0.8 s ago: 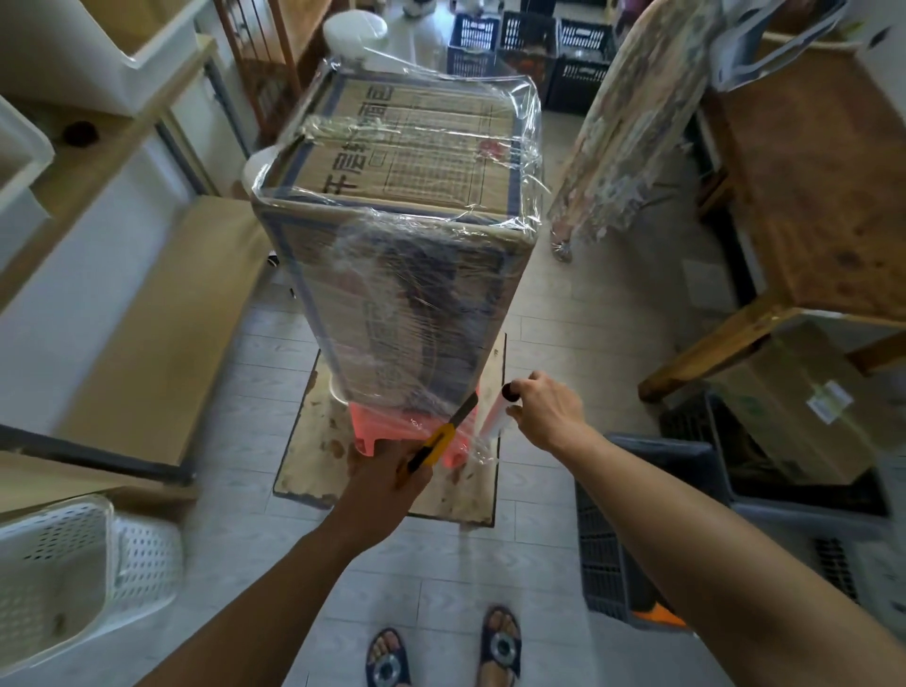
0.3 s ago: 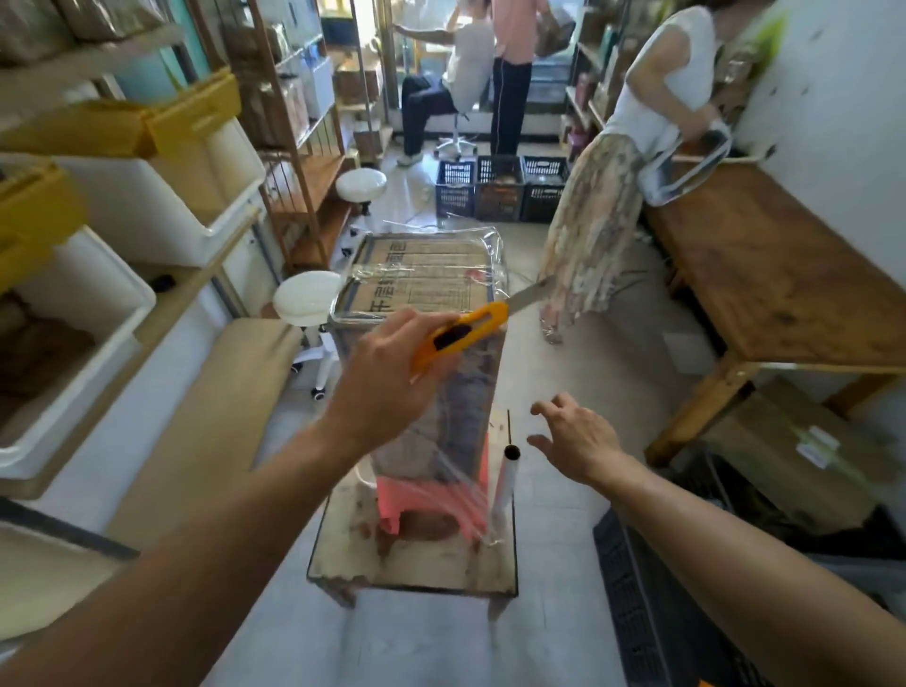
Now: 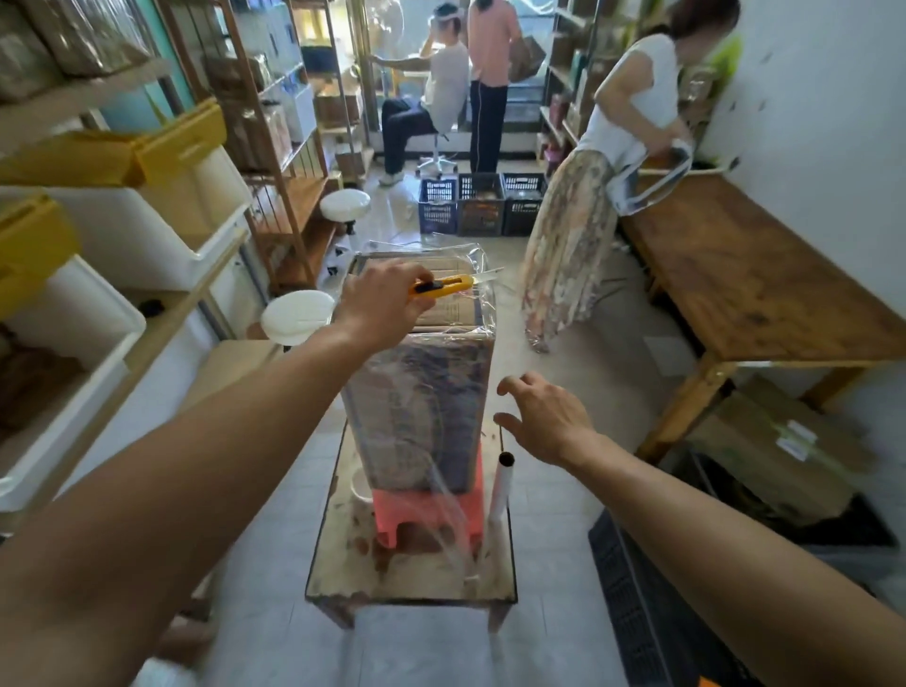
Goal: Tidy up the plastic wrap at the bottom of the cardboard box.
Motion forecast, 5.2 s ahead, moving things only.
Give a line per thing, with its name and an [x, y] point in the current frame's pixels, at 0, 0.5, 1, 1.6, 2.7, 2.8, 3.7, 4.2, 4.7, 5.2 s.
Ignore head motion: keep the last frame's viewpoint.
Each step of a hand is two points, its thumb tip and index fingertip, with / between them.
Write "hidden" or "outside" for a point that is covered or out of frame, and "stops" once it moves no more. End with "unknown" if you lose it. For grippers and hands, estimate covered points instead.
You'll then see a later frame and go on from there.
orange utility knife: [444, 286] [429, 301] stops
plastic-wrapped cardboard box: [420, 371] [420, 371] [420, 371] [416, 362] [446, 341] [451, 337] [421, 347] stops
left hand: [434, 295]/[433, 275] [389, 322]/[392, 304] [399, 471]/[406, 472] [430, 474]/[433, 492] [464, 449]/[459, 456] [464, 448]/[460, 458] [333, 420]/[349, 423] [343, 416]/[365, 404] [337, 407]/[363, 403] [340, 405]/[365, 406]
right hand: [493, 412]/[498, 388] [445, 476]/[450, 468] [444, 503]/[437, 488] [470, 527]/[460, 498] [490, 445]/[481, 441] [497, 441]/[483, 422] [480, 434]/[462, 458] [476, 410]/[446, 434] [488, 398]/[450, 414] [495, 404]/[459, 420]

